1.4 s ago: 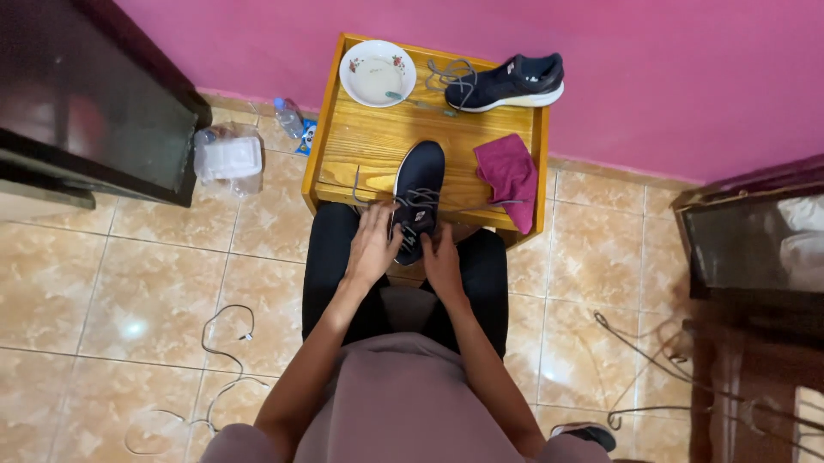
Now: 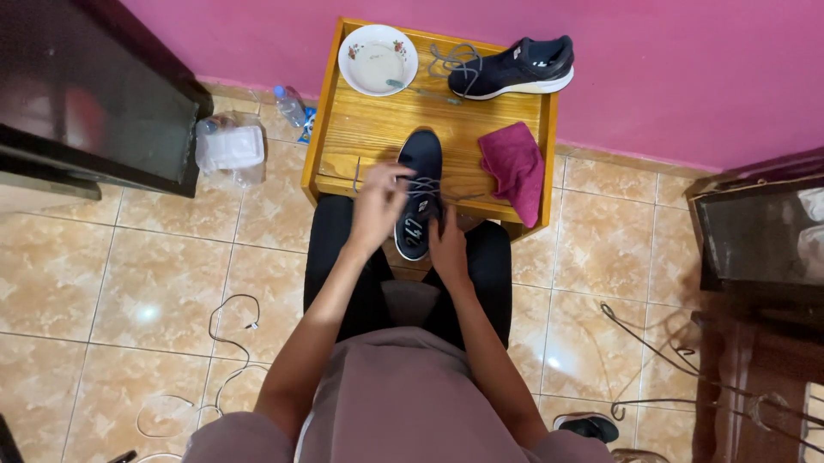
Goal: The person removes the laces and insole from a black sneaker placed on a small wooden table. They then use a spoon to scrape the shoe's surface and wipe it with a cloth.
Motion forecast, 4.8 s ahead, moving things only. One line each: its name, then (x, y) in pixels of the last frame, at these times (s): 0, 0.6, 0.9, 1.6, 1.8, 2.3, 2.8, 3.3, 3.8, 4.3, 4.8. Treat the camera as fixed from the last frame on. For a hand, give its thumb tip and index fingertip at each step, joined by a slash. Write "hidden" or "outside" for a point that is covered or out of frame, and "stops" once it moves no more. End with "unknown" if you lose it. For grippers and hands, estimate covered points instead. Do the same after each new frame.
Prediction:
gray shoelace: (420, 188) (391, 185) (407, 190) (413, 190) (411, 184) (411, 186) (402, 189) (386, 196) (404, 193) (387, 194) (404, 191)
left hand: (403, 186)/(414, 174) (331, 166)/(332, 161) (382, 189)/(395, 169) (418, 200)/(415, 186) (423, 212)/(423, 191) (419, 209)/(418, 198) (363, 184)/(367, 169) (401, 225)/(389, 203) (397, 217)/(382, 195) (399, 221)/(385, 196) (390, 224)/(387, 204)
right hand: (435, 218)/(445, 198) (433, 218)/(443, 196) (432, 218)/(444, 196) (431, 217)/(437, 200) (433, 213)/(433, 200) (437, 206)/(431, 202) (440, 205)/(433, 204) (415, 199)/(410, 197) (464, 191)/(462, 192) (415, 199)/(415, 195) (438, 183)/(436, 179)

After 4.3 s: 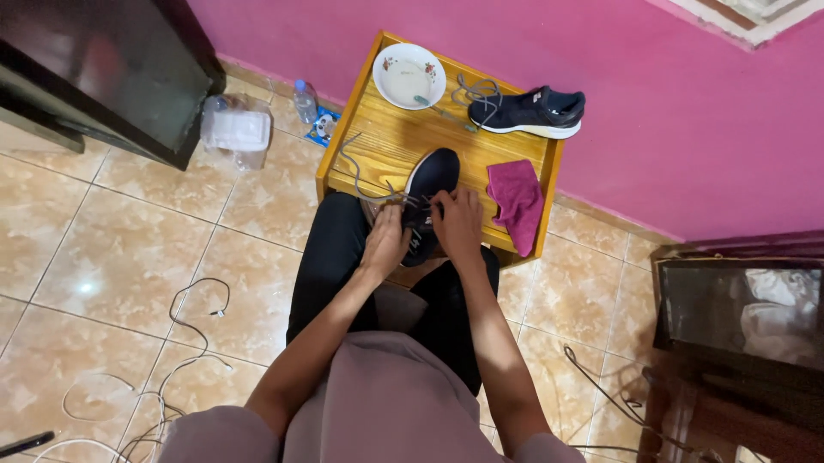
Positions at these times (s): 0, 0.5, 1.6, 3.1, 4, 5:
gray shoelace: (407, 199) (423, 199) (420, 201) (414, 196) (438, 199) (430, 209)
left hand: (411, 227)/(402, 201) (405, 228)/(406, 208) (405, 231)/(410, 211) (402, 228)/(397, 206) (430, 204)/(426, 201) (425, 216)/(425, 210)
right hand: (434, 208)/(434, 205) (459, 198)/(455, 194) (438, 207)/(440, 214) (410, 242)/(442, 219) (429, 225)/(438, 209) (420, 221)/(436, 213)

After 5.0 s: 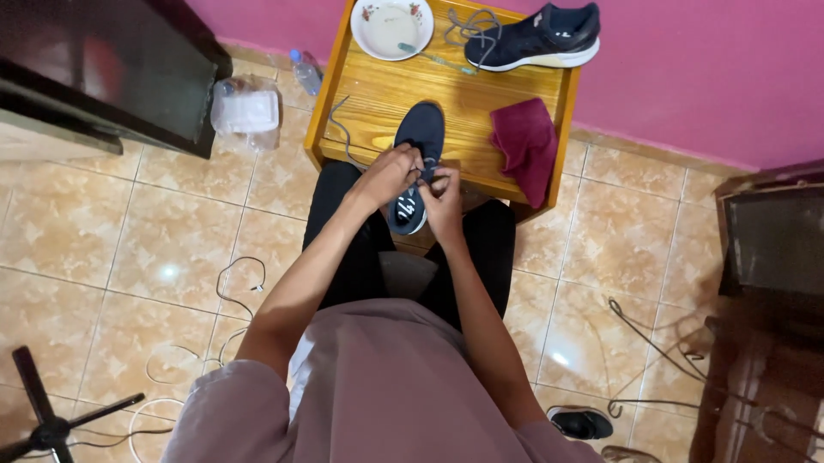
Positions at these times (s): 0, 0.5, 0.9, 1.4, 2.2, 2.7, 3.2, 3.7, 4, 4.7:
gray shoelace: (424, 167) (388, 162) (376, 163) (378, 158) (373, 161) (380, 157) (377, 159) (379, 163) (379, 165) (393, 159)
left hand: (418, 176)/(418, 169) (336, 146)/(337, 139) (426, 173)/(426, 165) (321, 151)/(316, 141) (394, 189)/(384, 167) stops
right hand: (419, 182)/(435, 172) (432, 186)/(434, 173) (438, 180)/(434, 172) (440, 178)/(438, 172) (414, 166)/(414, 161) (458, 167)/(462, 163) (419, 162)/(421, 166) (443, 162)/(450, 141) (420, 160)/(420, 162) (432, 166)/(434, 154)

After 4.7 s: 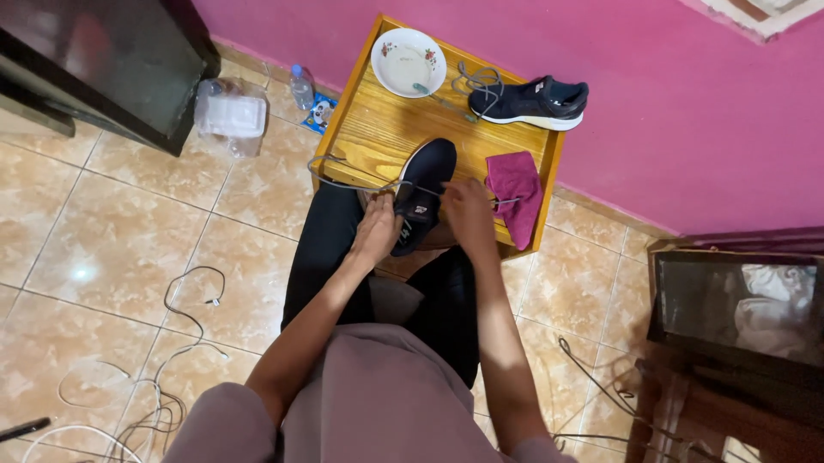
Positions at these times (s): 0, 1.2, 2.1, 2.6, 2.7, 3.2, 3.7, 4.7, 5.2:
black sneaker with white sole: (422, 194) (414, 201) (402, 195) (408, 205) (405, 186) (396, 172) (399, 169) (422, 189) (419, 192)
gray shoelace: (404, 185) (429, 189) (502, 173) (479, 159) (482, 158) (493, 114) (483, 81) (461, 99) (461, 99)
left hand: (401, 216)/(392, 195) (374, 214)/(387, 191) (365, 209)/(377, 187) (371, 215)/(384, 192) (372, 208)/(378, 184) (375, 202)/(370, 176) (377, 200)/(374, 178) (398, 221)/(423, 186) (397, 213)/(419, 195)
right hand: (441, 196)/(443, 186) (469, 195)/(456, 161) (527, 165)/(525, 163) (492, 154)/(492, 153) (492, 157)/(493, 156) (523, 99)/(520, 97) (497, 86)/(499, 87) (415, 221)/(438, 190) (431, 223)/(432, 208)

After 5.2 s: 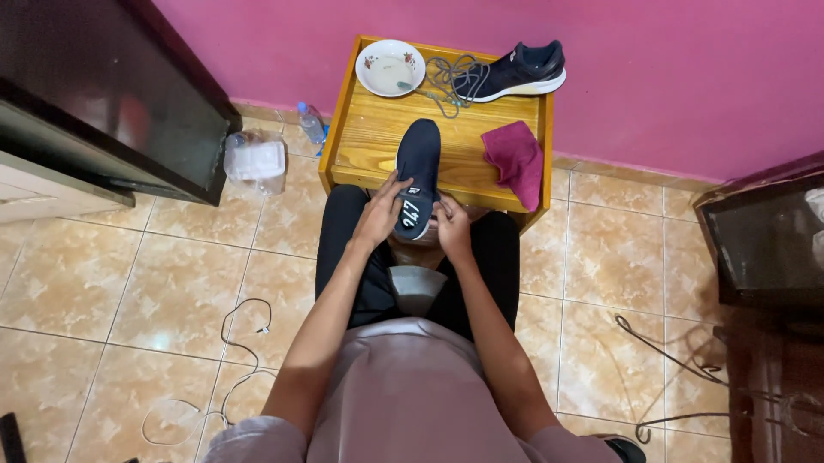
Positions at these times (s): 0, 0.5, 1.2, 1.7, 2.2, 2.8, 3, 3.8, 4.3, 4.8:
black sneaker with white sole: (416, 179) (412, 186) (412, 187) (410, 192) (405, 192) (405, 195) (402, 199) (410, 194) (403, 194) (402, 197)
left hand: (397, 200)/(415, 179) (395, 197)/(400, 187) (406, 218)/(397, 194) (410, 238)/(410, 222) (415, 236)/(404, 236) (419, 233)/(409, 235) (417, 233)/(406, 236) (422, 235)/(409, 237) (421, 230)/(408, 232) (416, 236)/(407, 231)
right hand: (435, 208)/(434, 194) (419, 214)/(431, 197) (414, 226)/(419, 208) (413, 246)/(422, 211) (413, 249)/(427, 211) (416, 243)/(430, 214) (413, 248)/(430, 211) (422, 236)/(427, 218) (423, 235)/(435, 220) (412, 241)/(423, 222)

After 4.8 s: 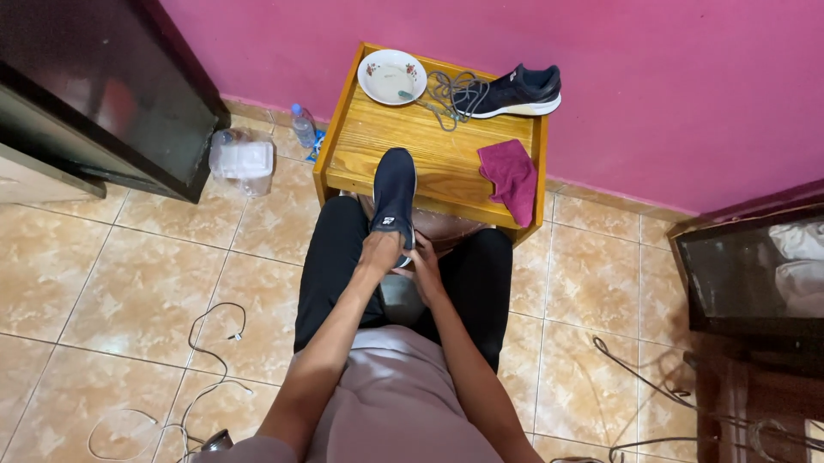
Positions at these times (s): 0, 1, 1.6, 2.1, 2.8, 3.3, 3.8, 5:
black sneaker with white sole: (394, 203) (417, 200) (424, 198) (427, 197) (432, 200) (422, 190) (416, 182) (402, 170)
dark insole marked 247 with blue underside: hidden hidden (414, 229) (412, 228) (417, 214) (419, 206) (439, 200) (504, 137)
left hand: (406, 243)/(397, 238) (415, 214)/(410, 224) (410, 231)/(399, 233) (406, 227)/(407, 224) (402, 208)/(406, 220) (425, 248)/(412, 184) (431, 230)/(430, 212) (423, 204)/(395, 201)
right hand: (402, 247)/(413, 230) (438, 218)/(416, 220) (447, 219)/(423, 220) (446, 222)/(427, 221) (455, 216)/(430, 216) (442, 211)/(418, 206) (435, 227)/(440, 185) (538, 145)/(552, 124)

